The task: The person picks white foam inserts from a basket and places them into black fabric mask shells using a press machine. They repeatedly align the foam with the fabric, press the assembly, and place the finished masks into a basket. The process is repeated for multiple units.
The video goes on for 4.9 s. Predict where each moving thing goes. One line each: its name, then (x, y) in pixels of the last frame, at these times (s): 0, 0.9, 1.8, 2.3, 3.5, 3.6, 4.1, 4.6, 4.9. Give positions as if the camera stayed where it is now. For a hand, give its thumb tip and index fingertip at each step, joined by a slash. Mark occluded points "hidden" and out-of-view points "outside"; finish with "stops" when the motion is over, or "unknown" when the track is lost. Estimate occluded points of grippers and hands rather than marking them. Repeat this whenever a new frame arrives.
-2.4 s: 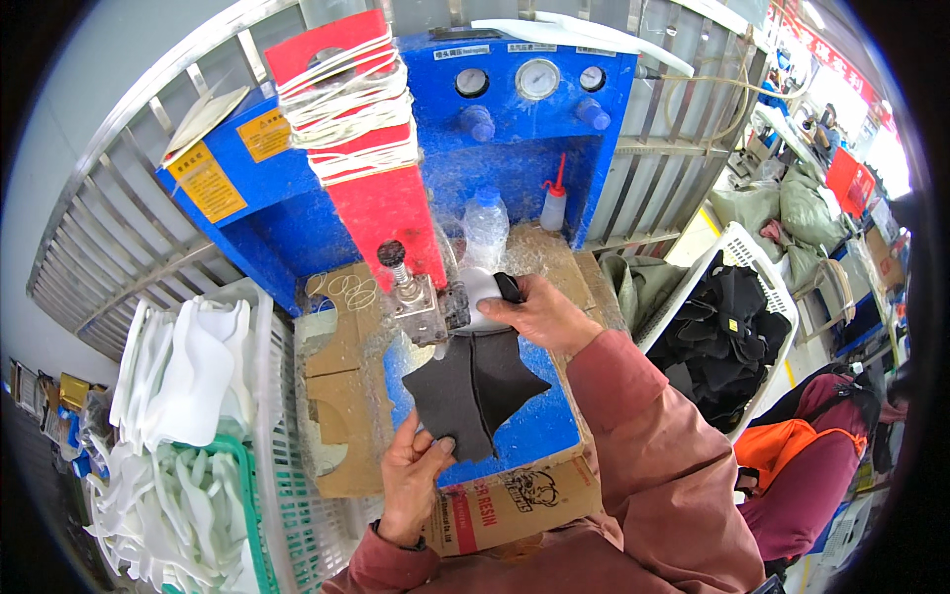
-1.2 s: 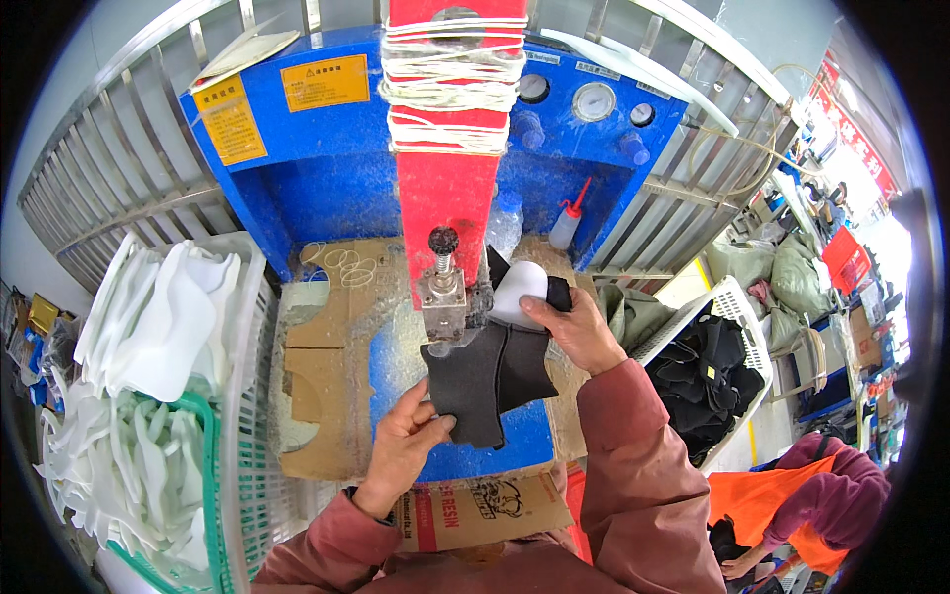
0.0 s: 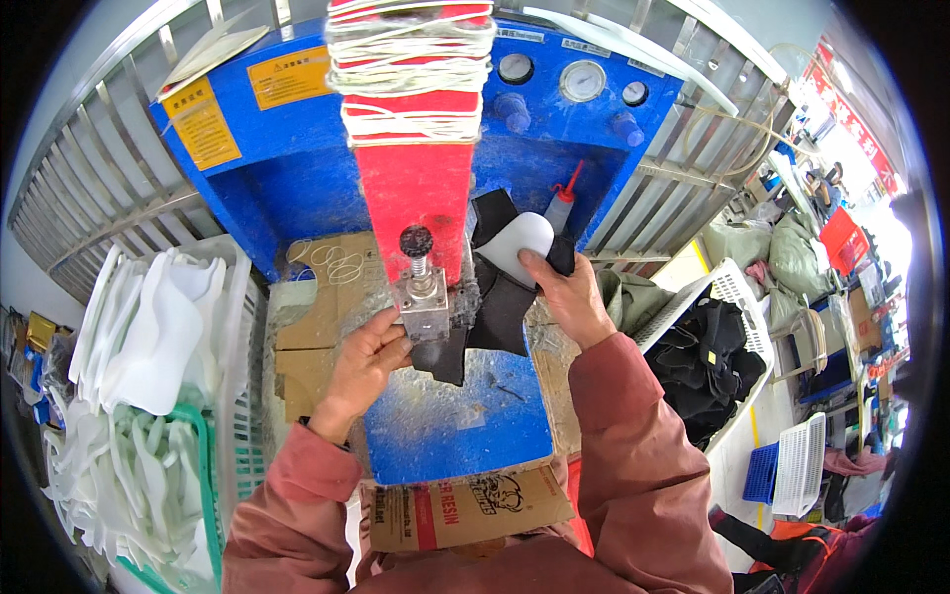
black fabric shell with white insert: (487, 297) (453, 344) (419, 364) (415, 359) (412, 319) (415, 319) (463, 313) (478, 310) (484, 319)
left hand: (405, 344)/(408, 309) (402, 414)/(375, 366) (347, 385)/(303, 326) (338, 374)/(301, 318) (342, 306)/(328, 261) (350, 303)/(336, 258) (375, 289)/(364, 244) (390, 285)/(384, 242) (396, 298)/(392, 255)
right hand: (522, 255)/(523, 259) (494, 319)/(486, 316) (491, 366)/(481, 352) (484, 369)/(476, 349) (492, 331)/(484, 312) (499, 331)/(492, 312) (526, 323)/(520, 306) (540, 322)/(534, 308) (546, 336)/(542, 321)

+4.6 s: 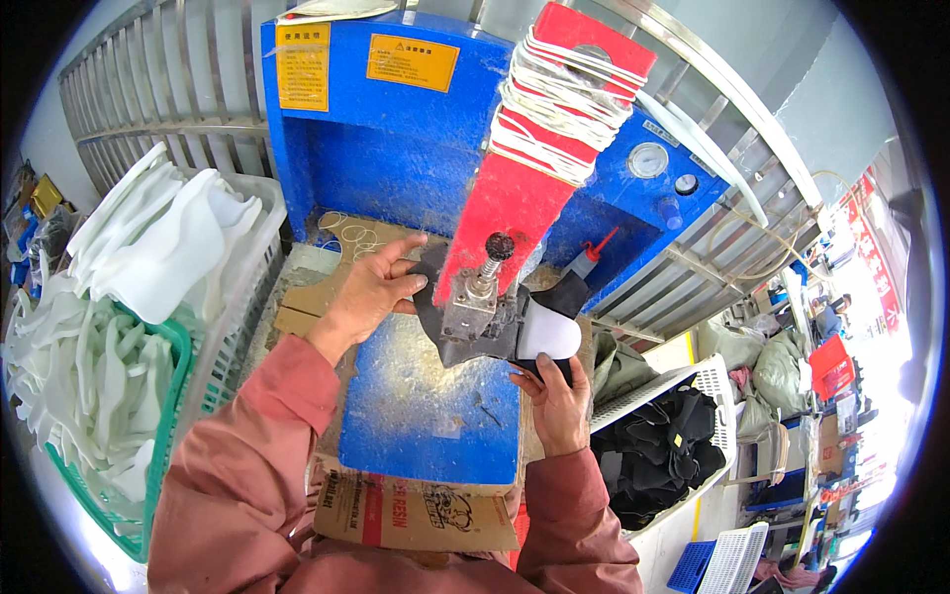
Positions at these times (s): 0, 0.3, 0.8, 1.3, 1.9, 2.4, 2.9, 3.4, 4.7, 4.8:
black fabric shell with white insert: (493, 330) (497, 339) (502, 362) (502, 383) (478, 398) (462, 393) (504, 412) (636, 584) (547, 564) (547, 564)
black fabric shell with white insert: (602, 475) (602, 475) (602, 475) (602, 475) (602, 475) (602, 475) (602, 475) (602, 475) (635, 494) (631, 498)
left hand: (422, 281)/(427, 240) (423, 294)/(430, 255) (424, 324)/(436, 287) (431, 357)/(442, 318) (403, 380)/(409, 340) (385, 387)/(391, 347) (434, 453)/(439, 412) (506, 491)/(516, 469) (525, 511)/(533, 487) (524, 506)/(530, 480)
right hand: (544, 357)/(542, 343) (545, 372)/(545, 358) (547, 397)/(546, 385) (549, 418)/(547, 406) (536, 429)/(530, 414) (529, 426)/(528, 411) (574, 448)/(575, 442) outside (651, 505)/(653, 497) (648, 507)/(650, 498)

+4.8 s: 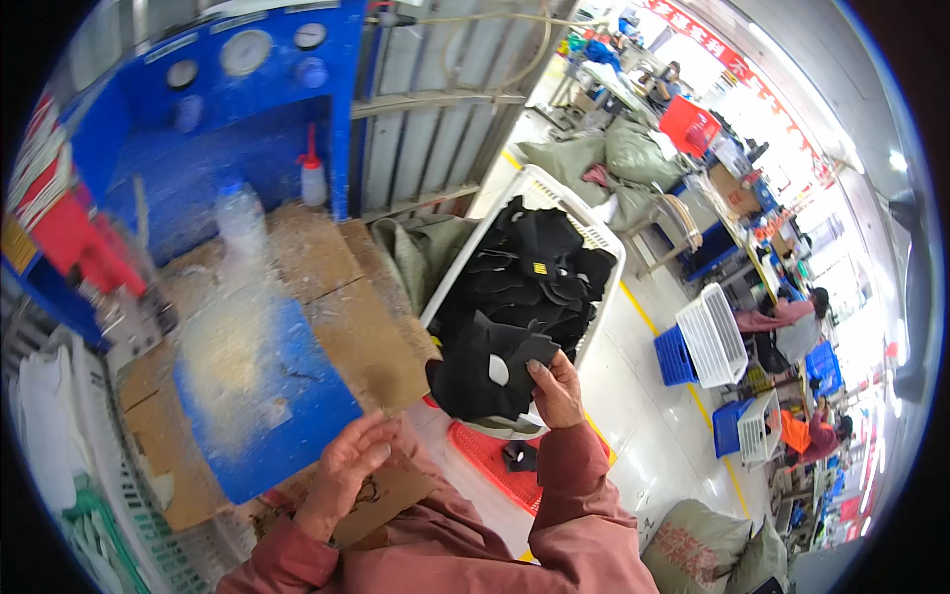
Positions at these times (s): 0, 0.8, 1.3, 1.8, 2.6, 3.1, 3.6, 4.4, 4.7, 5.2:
black fabric shell with white insert: (490, 370) (297, 463) (244, 420) (238, 423) (265, 391) (230, 381) (222, 377) (228, 380) (226, 378) (227, 372)
left hand: (380, 446)/(379, 414) (291, 473)/(265, 407) (252, 449)/(227, 410) (252, 459)/(242, 426) (248, 461)/(250, 449) (229, 444)/(227, 440) (201, 438)/(214, 427) (237, 441)/(230, 433) (238, 441)/(231, 433) (229, 428)/(225, 412)
right hand: (532, 362)/(529, 351) (295, 439)/(284, 428) (279, 450)/(285, 390) (276, 450)/(266, 398) (247, 327)/(253, 326) (213, 307)/(223, 300) (209, 303)/(218, 300) (207, 300)/(218, 297) (205, 300)/(216, 296) (205, 290)/(208, 284)

